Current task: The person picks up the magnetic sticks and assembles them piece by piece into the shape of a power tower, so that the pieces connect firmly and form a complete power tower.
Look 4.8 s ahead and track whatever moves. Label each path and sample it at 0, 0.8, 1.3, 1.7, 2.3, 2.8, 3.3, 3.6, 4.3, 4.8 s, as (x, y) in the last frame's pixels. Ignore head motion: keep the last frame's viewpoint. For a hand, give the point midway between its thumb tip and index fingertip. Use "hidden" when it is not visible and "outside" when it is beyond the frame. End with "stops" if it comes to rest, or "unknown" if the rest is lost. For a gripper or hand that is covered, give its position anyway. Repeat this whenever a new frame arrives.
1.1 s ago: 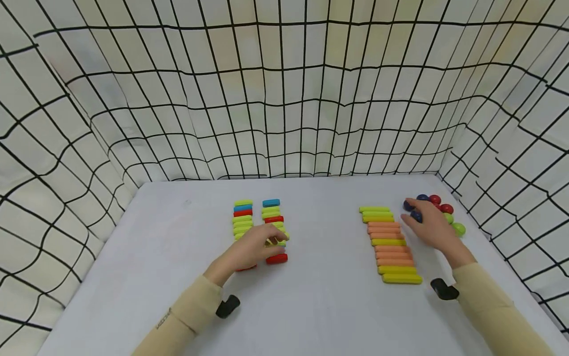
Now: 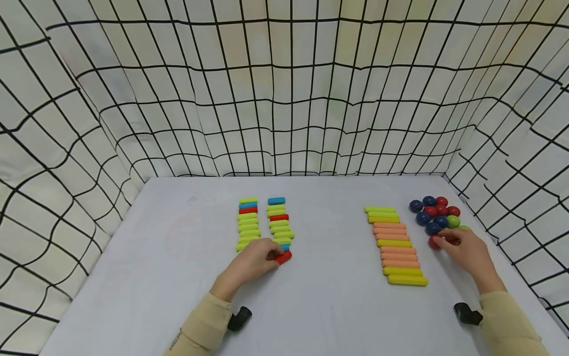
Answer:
short red stick: (283, 258) (313, 248) (321, 256) (324, 254) (319, 242) (316, 233) (320, 234) (318, 234) (317, 239) (313, 246)
red ball: (435, 241) (355, 226) (325, 236) (315, 235) (306, 227) (302, 218) (305, 220) (303, 220) (311, 223) (313, 228)
red ball: (454, 238) (454, 238) (454, 238) (454, 238) (453, 236) (423, 214) (340, 241) (331, 245) (324, 255) (314, 262)
left hand: (270, 258) (300, 246) (311, 241) (308, 231) (298, 223) (295, 216) (298, 218) (298, 218) (300, 222) (299, 228)
right hand: (423, 236) (348, 222) (316, 231) (370, 216) (434, 233) (403, 213) (324, 242) (316, 246) (317, 251) (313, 255)

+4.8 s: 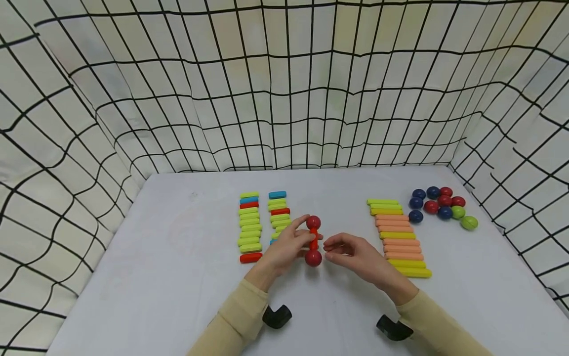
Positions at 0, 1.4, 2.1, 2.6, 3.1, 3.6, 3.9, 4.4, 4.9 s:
short red stick: (314, 240) (282, 235) (290, 243) (298, 248) (304, 245) (318, 249) (323, 259) (322, 263) (322, 268)
red ball: (313, 222) (283, 215) (292, 223) (302, 229) (298, 227) (305, 232) (308, 242) (307, 257) (308, 262)
red ball: (313, 258) (279, 254) (286, 264) (294, 269) (310, 265) (329, 264) (337, 270) stops
short light blue stick: (273, 242) (282, 258) (309, 209) (309, 211) (314, 215) (320, 221) (318, 229) (311, 238) (310, 242)
dark blue ball: (415, 217) (415, 217) (415, 217) (415, 217) (415, 217) (415, 217) (415, 216) (414, 215) (407, 200)
left hand: (299, 223) (273, 214) (283, 221) (291, 228) (294, 222) (304, 227) (303, 243) (298, 245) (298, 248)
right hand: (313, 250) (275, 256) (296, 214) (295, 216) (299, 219) (327, 216) (369, 199) (403, 213) (395, 199)

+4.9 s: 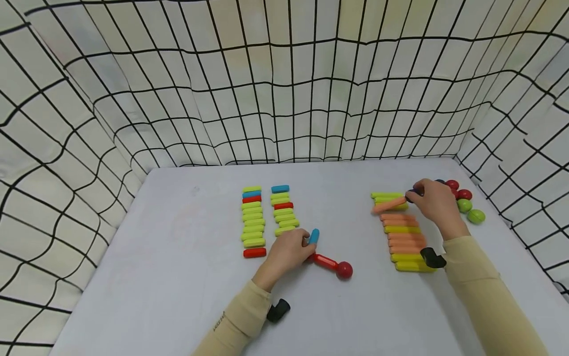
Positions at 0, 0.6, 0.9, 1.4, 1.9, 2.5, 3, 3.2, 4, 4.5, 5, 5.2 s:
short red stick: (326, 263) (327, 264) (327, 264) (325, 273) (318, 275) (314, 283) (315, 287) (314, 285) (323, 271) (324, 269) (329, 252) (329, 250)
red ball: (311, 257) (311, 258) (312, 258) (307, 266) (298, 270) (294, 285) (294, 288) (294, 286) (304, 277) (309, 282) (323, 272) (322, 269)
red ball: (344, 270) (345, 271) (345, 272) (344, 281) (337, 282) (334, 281) (335, 286) (334, 283) (341, 266) (338, 256) (334, 233) (335, 230)
short light blue stick: (314, 237) (315, 238) (316, 238) (312, 243) (304, 245) (291, 265) (293, 269) (292, 266) (299, 259) (303, 263) (312, 258) (311, 255)
dark blue ball: (413, 195) (422, 206) (397, 210) (349, 217) (306, 229) (289, 243) (290, 246) (290, 243) (293, 237) (295, 237) stops
short lime green stick: (284, 230) (284, 230) (284, 230) (284, 230) (284, 230) (287, 230) (291, 235) (300, 236) (310, 233) (310, 235) (317, 236) (317, 234)
long peach stick: (389, 205) (399, 210) (402, 212) stops
left hand: (301, 243) (303, 243) (303, 242) (300, 247) (292, 250) (282, 244) (282, 248) (282, 245) (287, 237) (294, 239) (298, 238) (300, 235)
right hand: (400, 193) (406, 208) (409, 205) (334, 215) (294, 227) (279, 230) (282, 235) (291, 236) (320, 248) (326, 256) (322, 232) (322, 230)

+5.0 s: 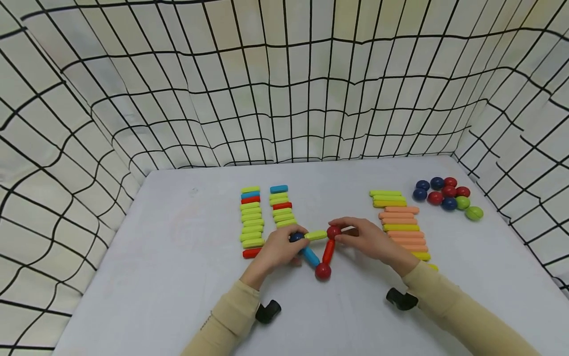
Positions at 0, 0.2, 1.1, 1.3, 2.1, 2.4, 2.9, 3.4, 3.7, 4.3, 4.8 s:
short red stick: (328, 251) (328, 249) (331, 244) (331, 244) (331, 243) (328, 245) (328, 238) (324, 238) (322, 236) (306, 238) (306, 238)
red ball: (323, 271) (322, 269) (317, 254) (317, 254) (316, 253) (312, 252) (310, 239) (306, 237) (305, 236) (296, 226) (297, 225)
red ball: (333, 232) (334, 229) (344, 234) (344, 234) (345, 233) (345, 236) (345, 236) (342, 238) (340, 236) (318, 250) (316, 252)
short light blue stick: (311, 257) (311, 255) (314, 237) (314, 237) (315, 235) (314, 235) (317, 224) stops
dark blue ball: (297, 237) (297, 235) (312, 221) (312, 221) (315, 219) (315, 220) (323, 211) (323, 211) (323, 209) (328, 220) (329, 221)
short lime green stick: (316, 235) (316, 233) (328, 227) (328, 227) (329, 226) (329, 229) (334, 223) (332, 224) (331, 222) (324, 234) (323, 235)
short lime green stick: (286, 223) (286, 223) (292, 223) (294, 226) (309, 212) (313, 209) (323, 199) (323, 200) (323, 198) (330, 208) (332, 211)
short lime green stick: (284, 218) (284, 218) (284, 218) (284, 218) (284, 218) (284, 218) (284, 218) (293, 220) (305, 221) (300, 214) (298, 213)
left hand: (298, 238) (299, 234) (282, 221) (281, 224) (298, 210) (302, 207) (270, 217) (280, 222) (294, 224) (287, 219) (288, 217)
right hand: (321, 232) (321, 229) (340, 241) (348, 259) (336, 233) (333, 235) (334, 235) (330, 237) (328, 237) (318, 245) (317, 220)

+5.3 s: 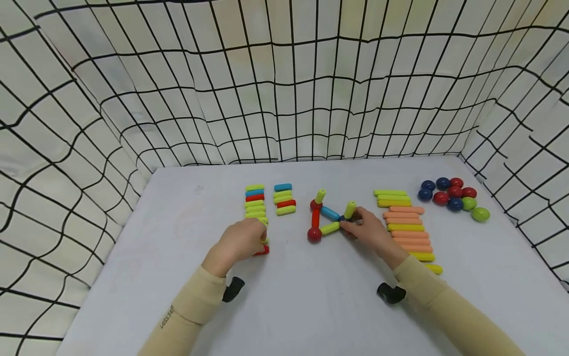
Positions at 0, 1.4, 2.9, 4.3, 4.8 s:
short red stick: (316, 220) (311, 232) (317, 240) (328, 240) (335, 238)
red ball: (316, 206) (308, 219) (308, 227) (311, 237) (318, 241)
red ball: (314, 235) (316, 249) (328, 255) (346, 245) (353, 236)
short light blue stick: (330, 214) (323, 220) stops
dark blue ball: (344, 221) (339, 224) (340, 224) (332, 213) (329, 211)
short lime green stick: (330, 228) (330, 235) (338, 236) (338, 226) (340, 223)
short lime green stick: (349, 210) (343, 212) (343, 212) (332, 203) (328, 201)
short lime green stick: (320, 197) (310, 207) (309, 217) (312, 225) (319, 229)
short red stick: (261, 251) (321, 235) (332, 240) (346, 230) (352, 222)
red ball: (440, 198) (440, 198) (434, 184) (331, 189) (325, 188)
left hand: (255, 245) (298, 211) (301, 218) (305, 235) (311, 236)
right hand: (332, 219) (325, 221) (415, 186) (412, 190) (415, 191)

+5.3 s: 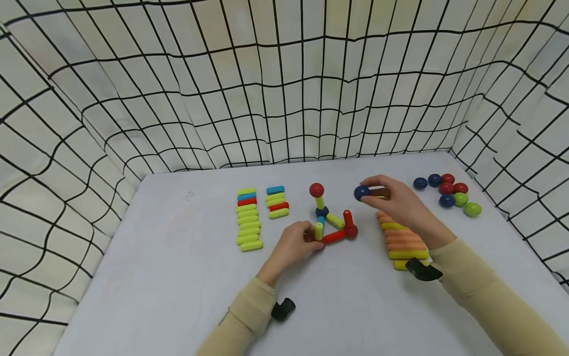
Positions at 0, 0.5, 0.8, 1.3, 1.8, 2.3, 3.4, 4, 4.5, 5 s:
short red stick: (334, 237) (337, 234) (337, 233) (337, 234) (345, 236) (347, 237) (344, 234) stops
red ball: (317, 242) (321, 241) (322, 241) (324, 242) (332, 249) (337, 252) (350, 254) stops
red ball: (351, 231) (352, 226) (352, 225) (353, 225) (354, 224) (355, 225) (340, 220) stops
short light blue stick: (321, 221) (322, 218) (322, 217) (323, 218) (325, 230) (327, 235) (332, 246) (332, 244) stops
dark blue ball: (322, 212) (321, 210) (322, 209) (322, 210) (321, 217) (321, 220) (316, 238) stops
short lime green stick: (319, 203) (319, 200) (319, 200) (320, 201) (319, 209) (319, 214) (314, 232) (314, 230) stops
short lime green stick: (318, 231) (322, 229) (323, 229) (324, 230) (332, 237) (337, 240) (352, 245) (351, 243) stops
short red stick: (349, 219) (351, 215) (353, 215) (354, 215) (355, 215) (355, 216) (341, 213) stops
red ball: (317, 190) (316, 187) (316, 188) (316, 188) (314, 197) (314, 203) (311, 221) (313, 217) stops
dark blue ball: (362, 193) (349, 203) (353, 202) (354, 202) (356, 203) (355, 204) (341, 202) stops
dark blue ball: (446, 200) (446, 200) (446, 200) (446, 200) (446, 202) (427, 204) (354, 232) (354, 231) (349, 230) (349, 230)
long yellow stick: (405, 265) (405, 265) (405, 265) (405, 265) (405, 265) (405, 265) (405, 265) (405, 265) (413, 263) (395, 253)
left hand: (310, 240) (313, 237) (314, 237) (313, 237) (304, 222) (309, 215) (309, 236) (307, 236) (304, 233) (304, 232)
right hand: (351, 192) (337, 203) (340, 202) (380, 190) (433, 201) (414, 203) (342, 234) (380, 257) (398, 269) (375, 251)

